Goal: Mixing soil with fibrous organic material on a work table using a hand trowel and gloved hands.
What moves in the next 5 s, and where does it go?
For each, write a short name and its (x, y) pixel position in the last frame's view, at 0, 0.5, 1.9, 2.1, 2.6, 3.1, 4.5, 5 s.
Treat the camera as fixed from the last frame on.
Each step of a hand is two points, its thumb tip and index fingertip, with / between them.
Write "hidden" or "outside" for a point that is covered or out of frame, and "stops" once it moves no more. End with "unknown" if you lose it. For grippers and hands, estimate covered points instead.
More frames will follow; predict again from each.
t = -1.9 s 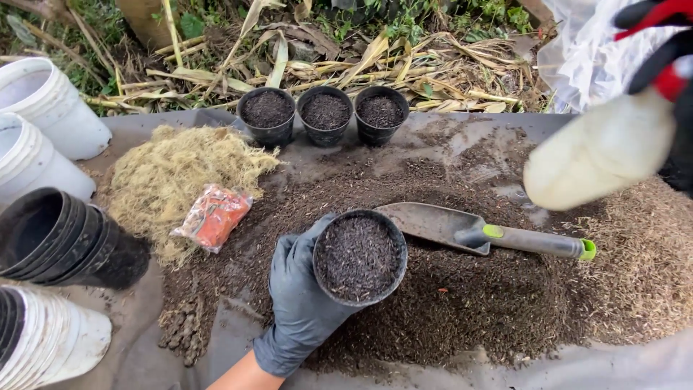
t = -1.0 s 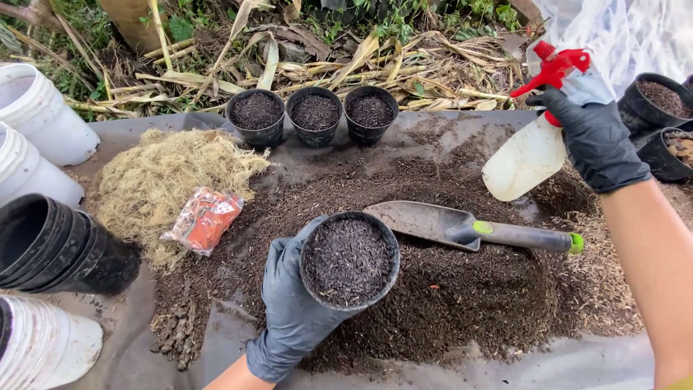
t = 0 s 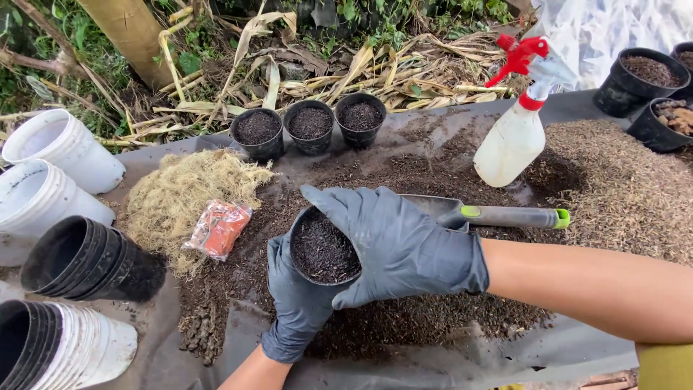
small black pot filled with soil: (325, 247) (362, 119) (403, 114) (416, 120) stops
left hand: (360, 273)/(304, 225) (344, 264)/(268, 202) (317, 247)/(278, 206) (314, 242)/(286, 208) (342, 248)/(327, 218) (421, 299)/(342, 220) (411, 277)/(413, 238) (382, 266)/(410, 237)
right hand: (332, 306)/(309, 187) (347, 154)/(344, 119) (381, 123)/(410, 56) (403, 127)/(419, 79) (544, 250)/(582, 204) (498, 286)/(504, 235) (473, 268)/(444, 263) (470, 256)/(457, 256)

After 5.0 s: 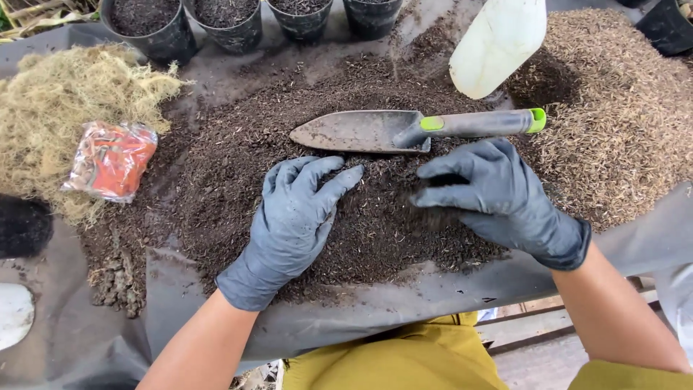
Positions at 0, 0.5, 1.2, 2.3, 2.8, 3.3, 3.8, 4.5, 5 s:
hand trowel with grey and green handle: (415, 128) (415, 128) (412, 127) (478, 83) (476, 80) (487, 66) (483, 70) (491, 65) (476, 72)
left hand: (326, 204)/(357, 169) (327, 195)/(350, 165) (256, 151)/(231, 105) (337, 211)/(289, 109) (310, 158)/(308, 117) (376, 161)/(392, 126) (233, 117)/(242, 91) (274, 173)/(211, 98) (284, 185)/(275, 137)
right hand: (429, 189)/(412, 192) (412, 211)/(417, 202) (463, 146)/(464, 105) (534, 87)/(528, 63) (514, 86)/(511, 58) (524, 76)/(530, 47) (519, 84)/(519, 52) (503, 83)/(524, 52) (496, 92)/(504, 59)

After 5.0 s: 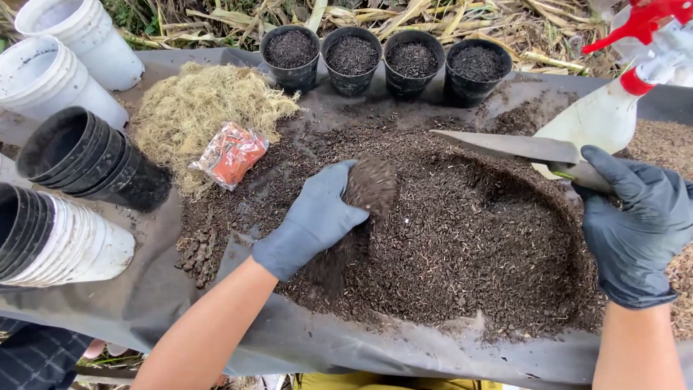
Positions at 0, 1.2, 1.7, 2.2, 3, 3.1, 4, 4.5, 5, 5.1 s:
hand trowel with grey and green handle: (558, 155) (526, 178) (511, 303) (473, 273) (466, 240) (527, 226) (577, 220) (571, 221) stops
left hand: (367, 208)/(369, 168) (358, 170)/(377, 142) (352, 168)/(373, 145) (345, 158)/(371, 144) (324, 142)/(366, 146) (332, 147)/(366, 148) (367, 202)/(355, 154) (337, 269)/(304, 196) (362, 158)/(349, 117) (368, 132)/(360, 116)
right hand: (575, 177)/(590, 150) (547, 212)/(569, 170) (534, 325)/(544, 303) (514, 285)/(503, 261) (489, 268)/(499, 251) (539, 245)/(574, 229) (571, 243)/(600, 237) (562, 247)/(600, 238) stops

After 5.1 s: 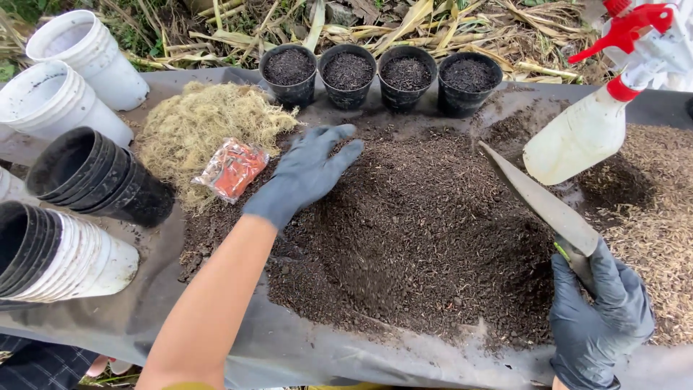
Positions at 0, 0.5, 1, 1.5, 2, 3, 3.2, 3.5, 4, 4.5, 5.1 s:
hand trowel with grey and green handle: (565, 225) (563, 225) (571, 225) (562, 212) (492, 150) (577, 251) (573, 267) (509, 247) (470, 324) (545, 270) (536, 260)
left hand: (364, 144)/(357, 129) (402, 160)/(387, 138) (455, 229)/(464, 181) (365, 229)/(381, 211) (345, 186)/(351, 156) (370, 226)/(373, 199) (358, 230)/(368, 207) (350, 219)/(376, 191) (363, 207)/(374, 188) (358, 200)/(366, 181) (360, 202)/(366, 180)
right hand: (558, 254)/(596, 239) (557, 253)/(594, 238) (566, 253)/(601, 244) (564, 243)/(594, 215) (516, 160)/(518, 149) (609, 281)/(609, 252) (581, 291)/(600, 266) (535, 272)/(541, 244) (538, 338)/(490, 307) (554, 292)/(570, 278) (578, 267)/(563, 249)

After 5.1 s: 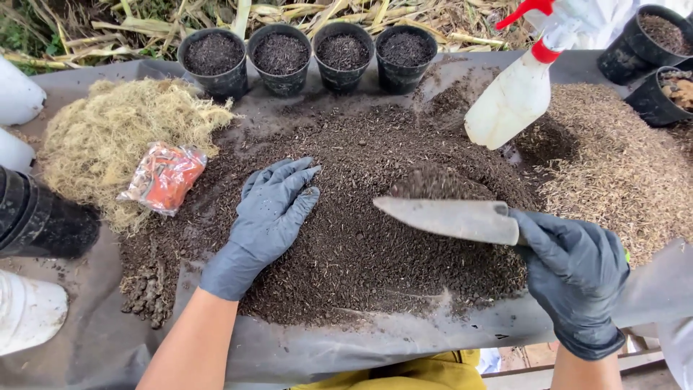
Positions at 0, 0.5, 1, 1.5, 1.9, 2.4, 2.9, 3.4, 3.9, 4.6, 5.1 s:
hand trowel with grey and green handle: (489, 223) (481, 203) (577, 220) (530, 190) (472, 155) (465, 134) (450, 134) (411, 111) (373, 127) (477, 190) (542, 194)
left hand: (315, 192)/(319, 169) (315, 192)/(318, 168) (321, 201)/(319, 169) (323, 203)/(316, 167) (302, 177)/(308, 150) (292, 170)/(290, 135) (271, 161)/(276, 132) (262, 158)/(268, 129) (247, 156)/(236, 125) (324, 199)/(315, 151) (310, 204)/(317, 172)
right hand: (526, 223)/(513, 210) (510, 213)/(522, 196) (581, 250)/(599, 248) (540, 224)/(545, 192) (493, 182)/(501, 153) (481, 156)/(510, 156) (466, 151)/(468, 131) (428, 113)/(434, 107) (395, 133)/(392, 122) (526, 184)/(492, 171) (566, 215)/(558, 194)

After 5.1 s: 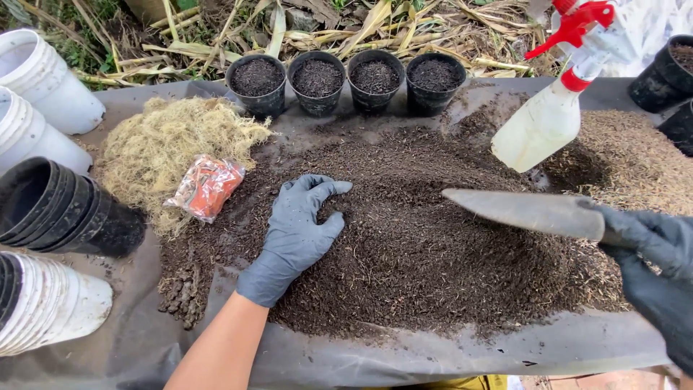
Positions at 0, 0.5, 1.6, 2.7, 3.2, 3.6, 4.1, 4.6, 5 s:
hand trowel with grey and green handle: (572, 217) (482, 228) (426, 247) (476, 233) (379, 313) (493, 239) (537, 336) (525, 230) (624, 250)
left hand: (340, 215)/(348, 186) (320, 187)/(318, 145) (291, 177)/(303, 150) (298, 174)/(333, 168) (272, 165)/(310, 159) (311, 192)/(327, 168) (337, 202)/(347, 172) stops
right hand: (597, 239)/(588, 217) (507, 250)/(510, 225) (455, 261)/(454, 241) (496, 255)/(500, 224) (432, 313)/(401, 290) (504, 266)/(518, 237) (586, 332)/(552, 307) (575, 248)/(547, 211) (644, 300)/(670, 271)

